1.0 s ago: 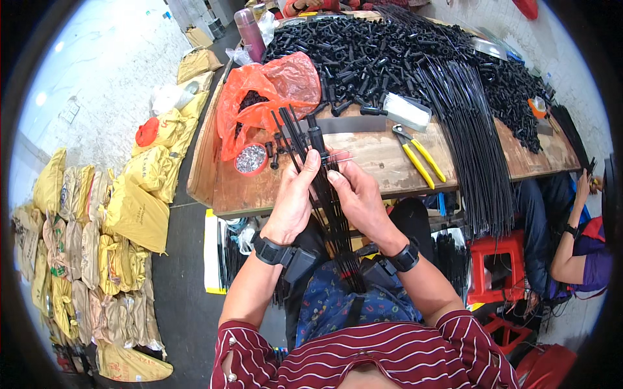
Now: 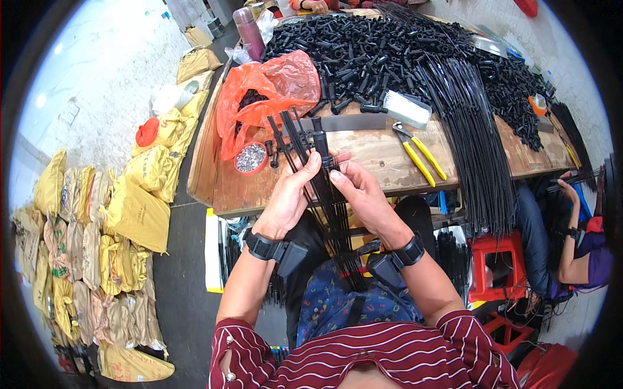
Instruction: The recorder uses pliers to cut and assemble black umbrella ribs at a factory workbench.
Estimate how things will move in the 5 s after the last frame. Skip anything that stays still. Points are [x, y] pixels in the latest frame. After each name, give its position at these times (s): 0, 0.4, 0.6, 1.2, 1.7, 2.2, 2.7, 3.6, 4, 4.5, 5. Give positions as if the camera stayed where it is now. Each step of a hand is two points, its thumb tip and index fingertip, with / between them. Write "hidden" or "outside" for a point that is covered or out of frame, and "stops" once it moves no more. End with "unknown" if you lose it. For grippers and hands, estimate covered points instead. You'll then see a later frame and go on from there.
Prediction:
left hand: [314, 151]/[334, 152] [316, 150]/[337, 148] [321, 155]/[334, 149] [324, 147]/[338, 154] [324, 150]/[330, 154] [320, 153]/[326, 155] [330, 154]/[334, 154] [322, 156]/[332, 159] [318, 157]/[330, 159] [332, 145]/[344, 140] [330, 146]/[342, 152]
right hand: [333, 174]/[324, 170] [334, 175]/[330, 176] [336, 177]/[335, 180] [336, 181]/[332, 176] [335, 178]/[335, 171] [331, 178]/[328, 171] [333, 183]/[327, 173] [332, 186]/[325, 181] [335, 185]/[328, 181] [340, 175]/[337, 172] [338, 179]/[335, 177]

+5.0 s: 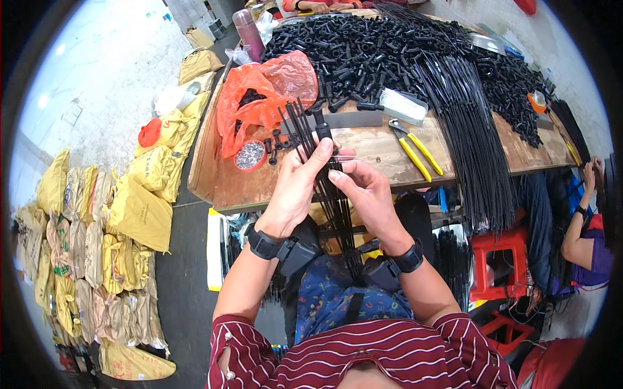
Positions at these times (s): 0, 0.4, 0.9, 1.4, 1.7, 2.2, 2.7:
left hand: [326, 140]/[339, 146] [321, 143]/[334, 149] [323, 147]/[335, 147] [316, 149]/[331, 149] [319, 145]/[331, 147] [313, 130]/[334, 133] [312, 136]/[331, 136]
right hand: [335, 174]/[333, 172] [333, 177]/[329, 175] [329, 178]/[327, 176] [332, 180]/[333, 178] [333, 176]/[333, 175] [326, 162]/[329, 154] [327, 168]/[323, 161]

